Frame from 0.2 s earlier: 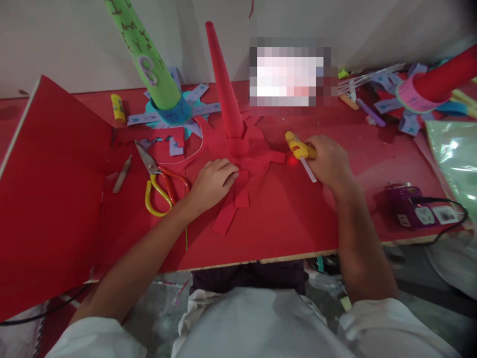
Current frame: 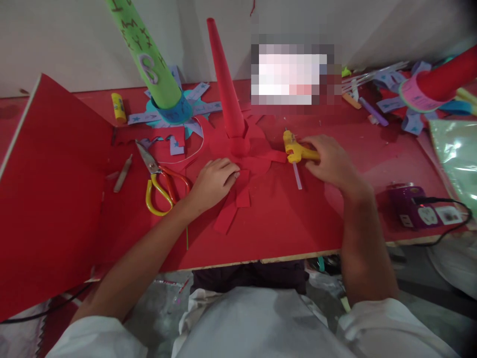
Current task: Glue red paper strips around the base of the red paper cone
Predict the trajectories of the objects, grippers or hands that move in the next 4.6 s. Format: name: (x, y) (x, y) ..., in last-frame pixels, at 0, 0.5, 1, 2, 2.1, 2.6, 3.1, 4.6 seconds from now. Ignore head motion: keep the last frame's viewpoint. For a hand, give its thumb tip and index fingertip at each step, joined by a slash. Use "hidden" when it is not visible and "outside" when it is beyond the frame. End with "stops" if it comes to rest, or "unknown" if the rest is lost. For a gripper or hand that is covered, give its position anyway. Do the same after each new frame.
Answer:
red paper strip: (243, 190) (243, 190) (241, 186) (244, 173) (244, 173) (242, 174) (242, 175) (239, 180)
left hand: (236, 173)/(238, 176) (236, 169)/(237, 175) (234, 166)/(231, 175) (229, 166)/(236, 163) (229, 169)/(237, 163) (227, 169)/(237, 161) (229, 169)/(238, 166) (230, 172)/(238, 166)
right hand: (307, 161)/(298, 145) (281, 165)/(260, 162) (251, 187)/(235, 189) (250, 176)/(239, 169) (250, 176)/(239, 168) (247, 177)/(237, 170) (248, 177)/(239, 173) (248, 179)/(236, 170)

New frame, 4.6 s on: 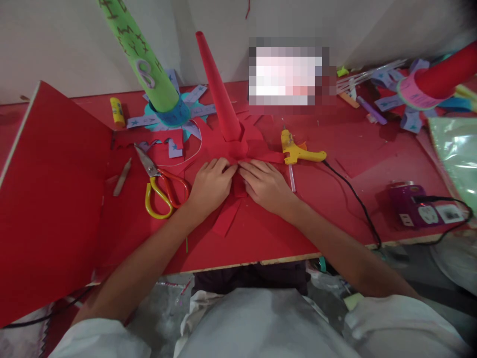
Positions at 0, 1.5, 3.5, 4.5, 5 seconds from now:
red paper cone with round base: (228, 122) (228, 122) (221, 110) (218, 105) (225, 119)
red paper strip: (238, 181) (239, 181) (244, 165) (259, 144) (261, 146)
left hand: (229, 173)/(236, 167) (228, 175)/(234, 164) (239, 137)/(229, 102) (243, 127)/(222, 101) (247, 137)/(232, 92)
right hand: (246, 180)/(235, 171) (246, 177)/(246, 163) (243, 199)/(235, 198) (243, 199)/(235, 198) (238, 204)/(232, 198)

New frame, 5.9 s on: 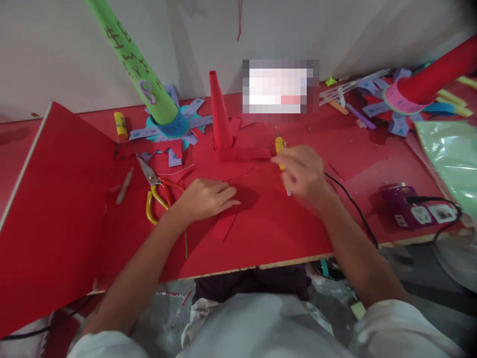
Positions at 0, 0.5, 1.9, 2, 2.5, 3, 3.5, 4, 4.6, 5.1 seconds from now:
yellow hot glue gun: (283, 153) (286, 156) (248, 180) (248, 180) (247, 180) (248, 180) (251, 179) (254, 181) (287, 163) (292, 156)
red paper strip: (223, 226) (232, 220) stops
left hand: (235, 202)/(227, 196) (242, 201)/(231, 191) (213, 179)/(214, 176) (213, 179)/(214, 176) (213, 179)/(214, 176) (213, 179)/(214, 175) (212, 179)/(214, 176) (212, 179)/(214, 174) (243, 208)/(236, 194) (244, 209)/(234, 197)
right hand: (283, 169)/(267, 164) (299, 169)/(286, 149) (256, 171)/(255, 176) (256, 170)/(256, 175) (256, 171)/(255, 176) (257, 170)/(256, 176) (259, 171)/(260, 176) (258, 173)/(260, 178) (289, 164)/(289, 159) (304, 163)/(298, 151)

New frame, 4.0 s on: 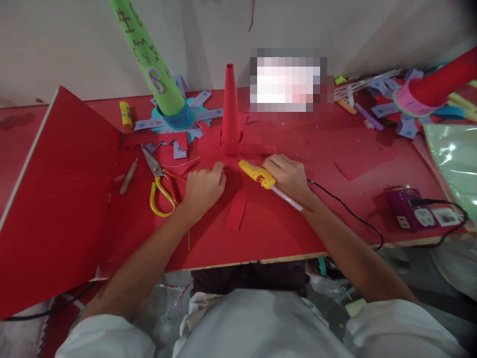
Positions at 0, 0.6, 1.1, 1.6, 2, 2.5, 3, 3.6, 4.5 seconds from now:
yellow hot glue gun: (261, 175) (294, 160) (299, 153) stops
red paper strip: (236, 212) (236, 212) (236, 212) (238, 217) (238, 212) (232, 183) (235, 177) (236, 175) (235, 173)
left hand: (217, 173)/(219, 169) (247, 203)/(240, 188) (248, 203)/(238, 191) (245, 208)/(239, 194) (240, 202)/(242, 195) (230, 169)/(226, 164) (228, 168)/(227, 160) (228, 165)/(226, 159) (223, 167)/(228, 158)
right hand: (264, 169)/(265, 174) (295, 161)/(295, 157) (310, 161)/(305, 148) (286, 163)/(270, 163) (244, 195)/(251, 195) (252, 187)/(233, 178) (248, 185)/(235, 185) (245, 175)/(238, 175) (244, 173)/(240, 176)

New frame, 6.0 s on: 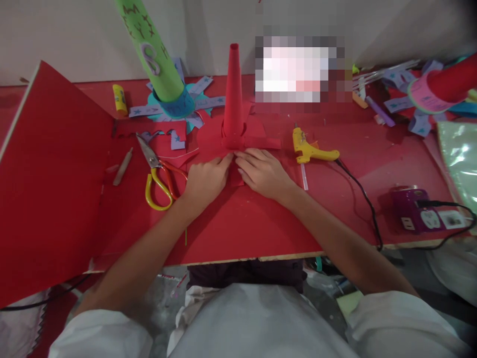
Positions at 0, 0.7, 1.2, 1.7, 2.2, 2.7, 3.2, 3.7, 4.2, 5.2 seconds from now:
red paper cone with round base: (234, 116) (234, 116) (234, 116) (234, 116) (234, 116) (234, 116) (234, 116) (234, 116) (235, 119) (241, 129)
red paper strip: (236, 171) (236, 171) (236, 171) (236, 171) (236, 171) (235, 172) (235, 171) (236, 171) (236, 171) (244, 181)
left hand: (224, 168)/(231, 154) (224, 168)/(231, 153) (224, 168)/(231, 154) (224, 168)/(232, 153) (224, 168)/(232, 153) (224, 167)/(231, 153) (225, 167)/(231, 153) (221, 161)/(221, 152) (228, 159)/(221, 126) (237, 162)/(222, 136)
right hand: (241, 168)/(233, 162) (241, 168)/(234, 165) (240, 169)/(234, 162) (240, 169)/(233, 162) (240, 168)/(233, 162) (241, 168)/(233, 162) (241, 169)/(232, 164) (246, 168)/(236, 166) (248, 165)/(240, 159) (252, 161)/(244, 148)

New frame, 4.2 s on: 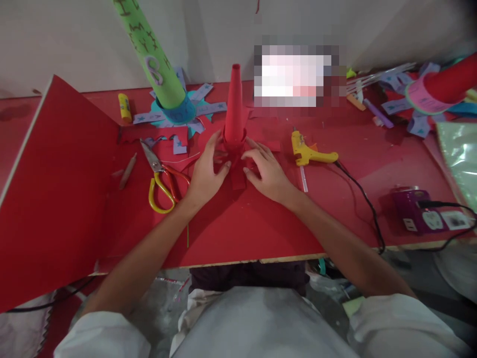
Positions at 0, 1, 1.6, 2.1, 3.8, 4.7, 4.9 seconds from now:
red paper cone with round base: (234, 125) (240, 134) (220, 128) (201, 123) (227, 126) (238, 118) (238, 119)
red paper strip: (268, 146) (263, 144) (258, 142) (247, 117) hidden hidden hidden
red paper strip: (238, 175) (244, 184) (256, 187) (250, 173) (251, 167) (247, 161) (258, 159)
red paper strip: hidden hidden hidden hidden hidden (242, 174) (233, 188)
left hand: (229, 163)/(222, 131) (237, 165)/(223, 141) (236, 166)/(219, 131) (226, 156)/(203, 124) (221, 161)/(214, 134) (216, 155)/(216, 134) (215, 154)/(218, 140)
right hand: (248, 169)/(240, 162) (252, 164)/(243, 152) (260, 159)/(249, 144) (264, 154)/(255, 139) (237, 114)/(235, 114) (256, 167)/(245, 170) (242, 189)/(238, 196)

